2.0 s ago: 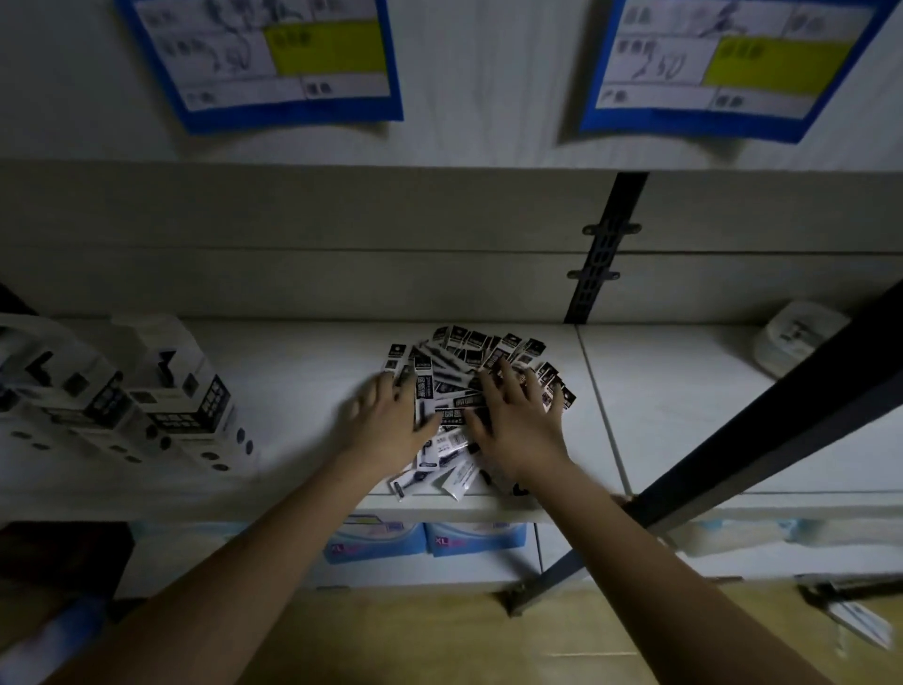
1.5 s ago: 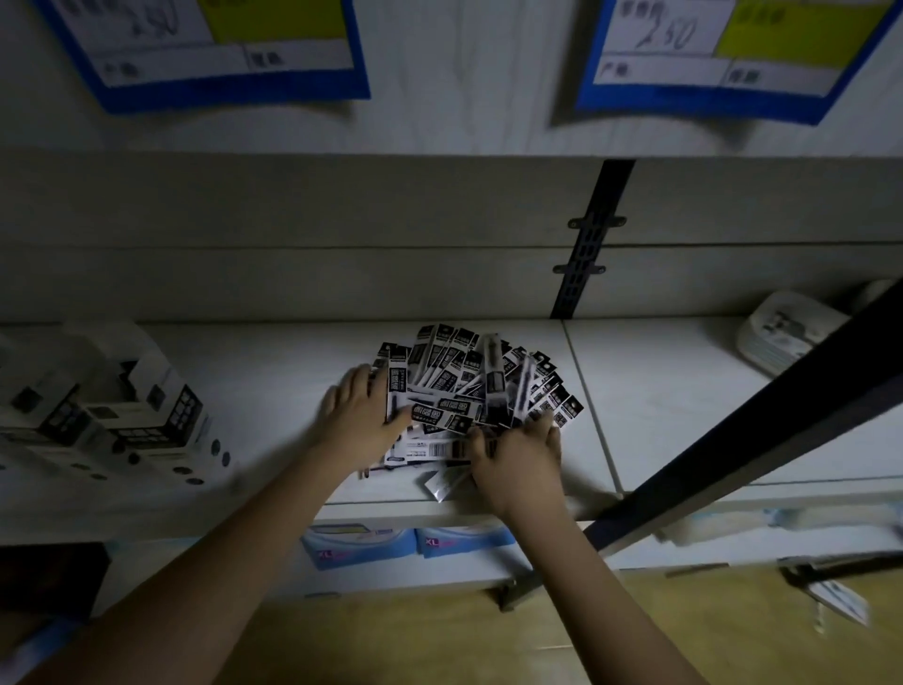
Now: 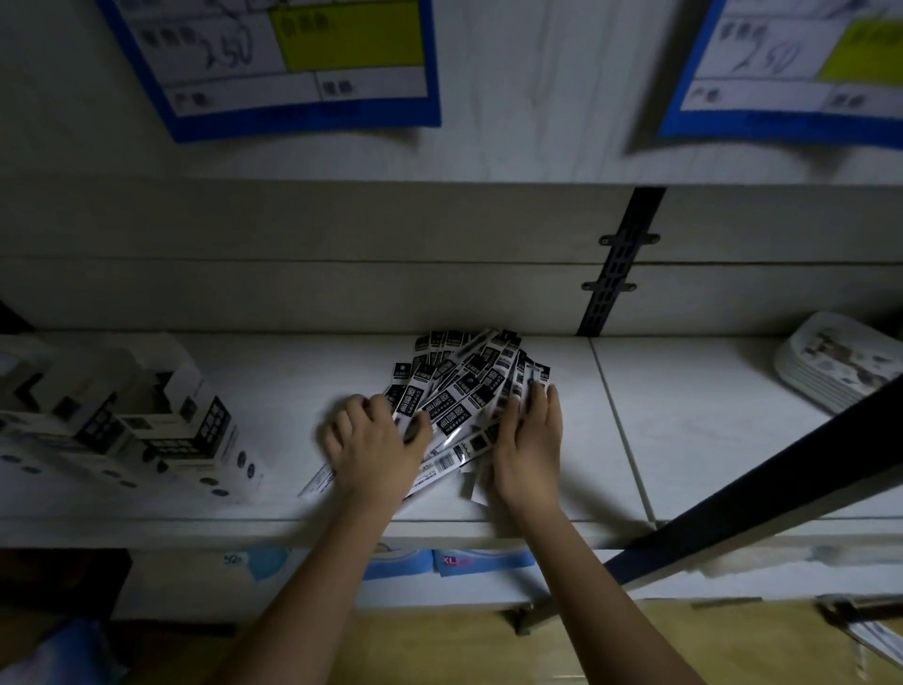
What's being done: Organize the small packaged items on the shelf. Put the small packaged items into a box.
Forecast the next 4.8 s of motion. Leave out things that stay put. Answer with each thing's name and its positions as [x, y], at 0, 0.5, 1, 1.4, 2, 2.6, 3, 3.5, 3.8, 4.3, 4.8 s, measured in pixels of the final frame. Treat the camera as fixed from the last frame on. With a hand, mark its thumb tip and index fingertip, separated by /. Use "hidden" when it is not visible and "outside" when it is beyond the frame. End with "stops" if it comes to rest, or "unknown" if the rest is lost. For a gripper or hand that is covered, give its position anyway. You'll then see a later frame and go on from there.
left hand: [421, 416]/[384, 419] [422, 423]/[395, 382] [428, 417]/[419, 378] [421, 409]/[401, 369] [413, 411]/[410, 364] [426, 421]/[418, 383] [415, 412]/[399, 361] [166, 502]/[194, 434] outside [4, 443]/outside outside
right hand: [516, 398]/[535, 383] [480, 414]/[504, 386] [490, 398]/[512, 369] [482, 393]/[502, 368] [516, 377]/[517, 357] [468, 390]/[481, 364] [444, 389]/[464, 357] [257, 476]/[317, 400] [33, 506]/[96, 406] [8, 558]/[69, 485] [255, 573]/[246, 574]

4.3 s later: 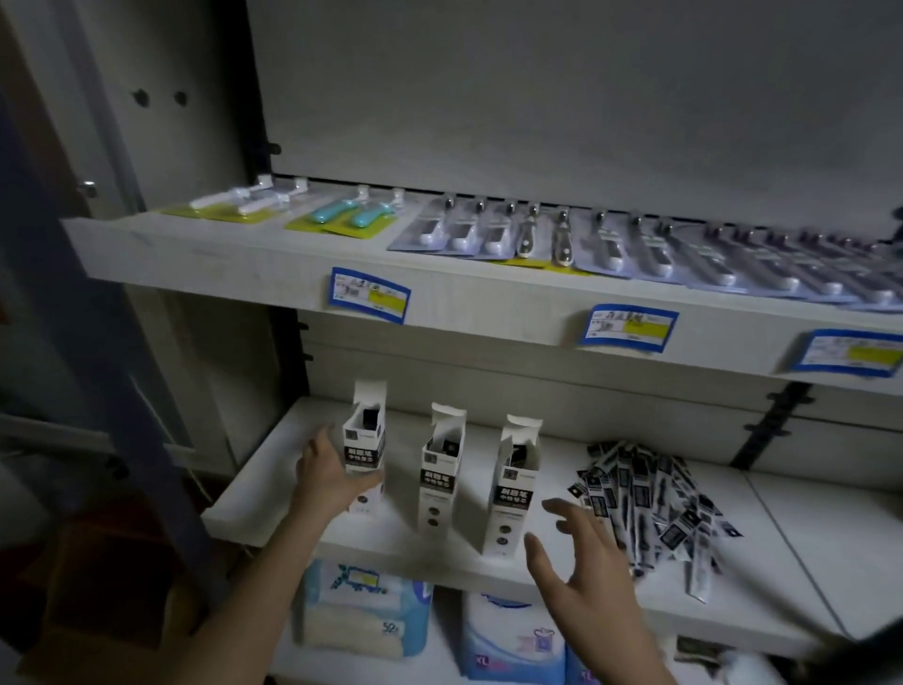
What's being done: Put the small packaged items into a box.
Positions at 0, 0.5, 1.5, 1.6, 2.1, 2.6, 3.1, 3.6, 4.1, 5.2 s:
open white-and-black carton: [364, 452] [329, 493] [574, 605] [566, 600] [598, 647] [601, 642] [608, 625] [592, 629] [577, 616] [595, 640]
slim black-and-white refill packet: hidden hidden hidden [670, 485] [757, 559] [659, 616] hidden hidden hidden hidden
slim black-and-white refill packet: hidden hidden hidden hidden hidden hidden hidden [688, 539] [768, 499] hidden
left hand: [384, 475]/[327, 426] [362, 505]/[336, 476] [612, 667]/[579, 580] [600, 662]/[572, 585] outside/[596, 609] outside/[602, 614] outside/[612, 611] outside/[598, 613] [605, 680]/[584, 606] outside/[597, 618]
right hand: [525, 537]/[538, 502] [588, 598]/[587, 595] [651, 506]/[652, 503] [660, 502]/[668, 506] [728, 582]/[737, 599] [661, 624]/[650, 607] [678, 572]/[684, 595] [642, 554]/[661, 571] [743, 523]/[750, 540] [683, 614]/[667, 592]

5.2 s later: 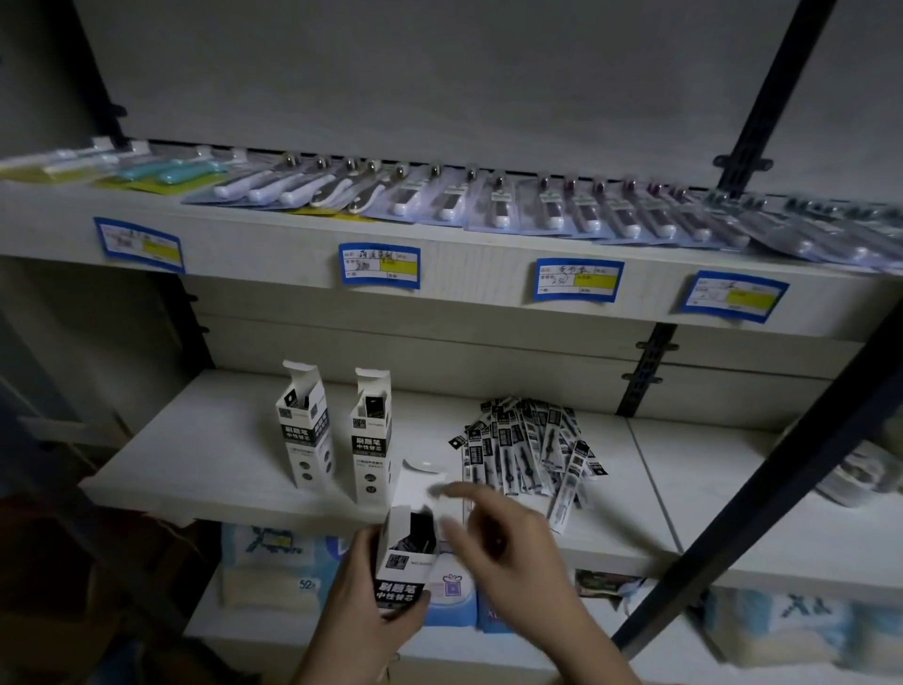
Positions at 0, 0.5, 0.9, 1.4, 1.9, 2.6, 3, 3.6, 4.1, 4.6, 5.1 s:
open white-and-black carton: [406, 561] [382, 563] [385, 554] [407, 533] [403, 558] [402, 563] [393, 558] [390, 554] [365, 549] [361, 538] [376, 542]
slim black-and-white refill packet: hidden hidden [576, 466] [572, 433] [471, 487] [440, 469] [428, 506] [403, 514] hidden hidden hidden
slim black-and-white refill packet: hidden hidden hidden hidden hidden hidden hidden hidden [479, 464] [486, 427] [475, 458]
left hand: [426, 607]/[404, 540] [406, 608]/[381, 543] [407, 600]/[383, 535] [427, 576]/[405, 517] [428, 600]/[402, 527] [425, 597]/[397, 524] [416, 593]/[393, 528] [406, 597]/[388, 536] [383, 590]/[362, 529] [377, 580]/[361, 520] [395, 581]/[378, 518]
right hand: [440, 522]/[431, 506] [551, 476]/[564, 476] [577, 480]/[582, 484] [557, 438]/[554, 465] [450, 492]/[462, 524] [411, 474]/[431, 489] [412, 510]/[423, 538] [409, 514]/[397, 503] [485, 476]/[490, 468] [482, 442]/[486, 446] [426, 468]/[417, 496]

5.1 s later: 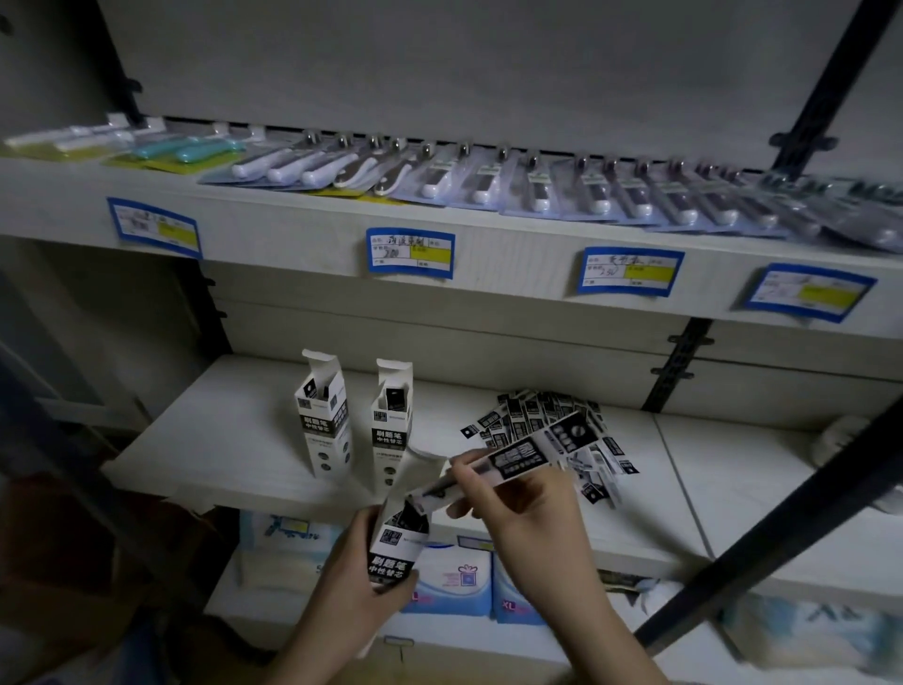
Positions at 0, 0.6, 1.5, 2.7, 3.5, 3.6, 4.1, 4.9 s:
slim black-and-white refill packet: [508, 462] [414, 523] hidden hidden hidden hidden hidden hidden
slim black-and-white refill packet: hidden hidden [504, 463] [494, 476] [420, 512] [422, 513] hidden hidden
left hand: [417, 580]/[400, 515] [416, 592]/[402, 526] [400, 589]/[385, 526] [413, 572]/[397, 506] [424, 579]/[409, 510] [422, 581]/[409, 513] [405, 586]/[389, 521] [400, 588]/[388, 521]
right hand: [455, 472]/[446, 500] [413, 514]/[415, 521] [505, 460]/[513, 468] [464, 479]/[462, 516] [423, 505]/[417, 513] [422, 510]/[415, 514] [491, 478]/[498, 468] [541, 472]/[534, 482]

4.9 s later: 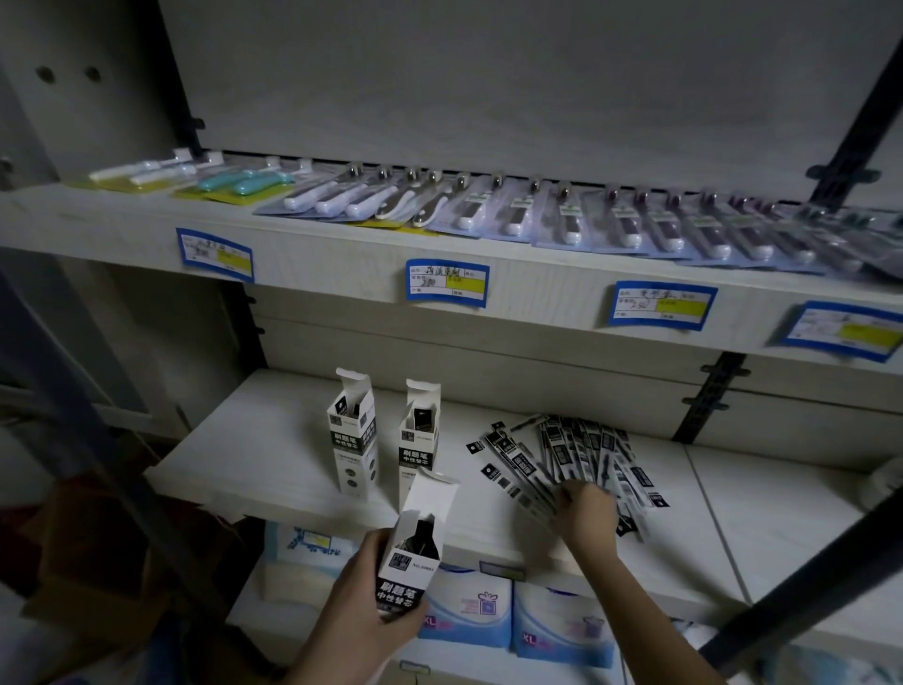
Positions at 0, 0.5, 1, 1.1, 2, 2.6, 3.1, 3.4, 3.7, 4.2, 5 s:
open white-and-black carton: [411, 562] [418, 561] [420, 576] [420, 581] [419, 567] [418, 565] [403, 563] [399, 560] stops
slim black-and-white refill packet: [564, 477] [545, 462] [480, 497] [465, 502] [451, 536] hidden hidden hidden hidden hidden hidden
slim black-and-white refill packet: hidden hidden hidden hidden hidden hidden hidden hidden [570, 468] [526, 456] [454, 487]
left hand: [422, 611]/[413, 542] [431, 609]/[420, 538] [434, 621]/[423, 545] [436, 627]/[428, 554] [440, 613]/[425, 539] [432, 615]/[418, 545] [423, 613]/[405, 543] [421, 604]/[402, 536] [418, 608]/[401, 538] [418, 605]/[409, 538] [420, 603]/[410, 529]
right hand: [567, 500]/[559, 510] [516, 485]/[524, 496] [452, 520]/[460, 526] [436, 532]/[450, 544] [452, 524]/[446, 526] [472, 504]/[457, 508] [546, 496]/[542, 481] [563, 495]/[554, 481] [569, 488]/[566, 488] [489, 474]/[488, 489] [414, 512]/[425, 531]

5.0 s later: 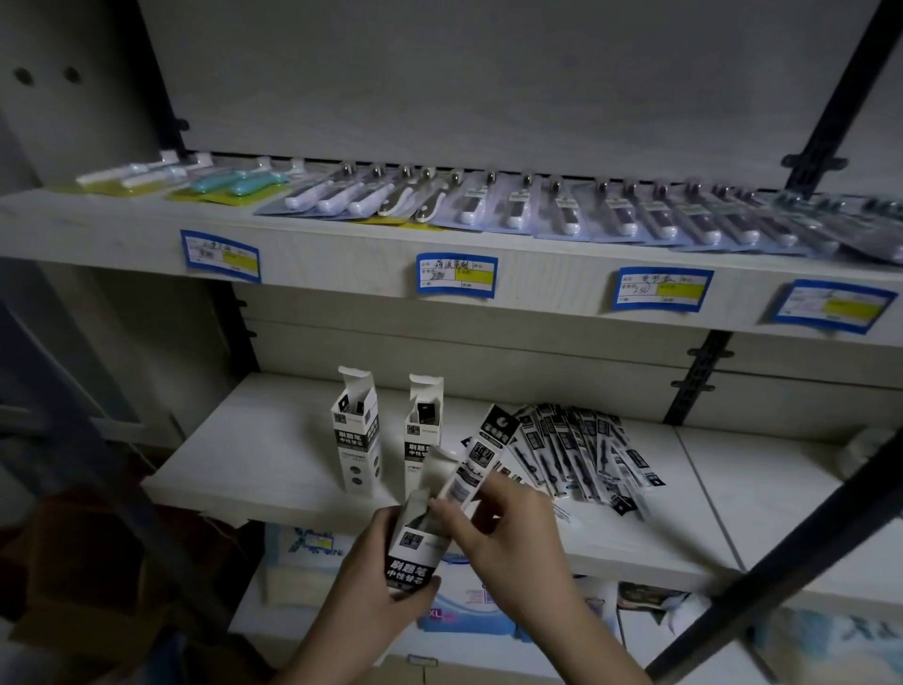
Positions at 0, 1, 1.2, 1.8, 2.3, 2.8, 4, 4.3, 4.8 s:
open white-and-black carton: [416, 544] [416, 556] [416, 549] [412, 548] [420, 545] [423, 550] [431, 565] stops
slim black-and-white refill packet: [470, 473] [434, 524] hidden hidden hidden hidden hidden hidden hidden
slim black-and-white refill packet: hidden hidden hidden [558, 475] [538, 460] [509, 470] [467, 515] [467, 532] [458, 534]
left hand: [439, 589]/[425, 519] [433, 603]/[419, 533] [431, 601]/[419, 538] [438, 595]/[418, 529] [439, 595]/[424, 527] [444, 597]/[428, 534] [449, 609]/[434, 534] [451, 611]/[436, 533] [448, 610]/[441, 530]
right hand: [433, 500]/[445, 517] [441, 536]/[427, 525] [505, 470]/[501, 465] [559, 500]/[553, 491] [526, 469]/[547, 482] [481, 493]/[495, 498] [457, 517]/[459, 542] [452, 540]/[448, 528] [416, 586]/[429, 577]

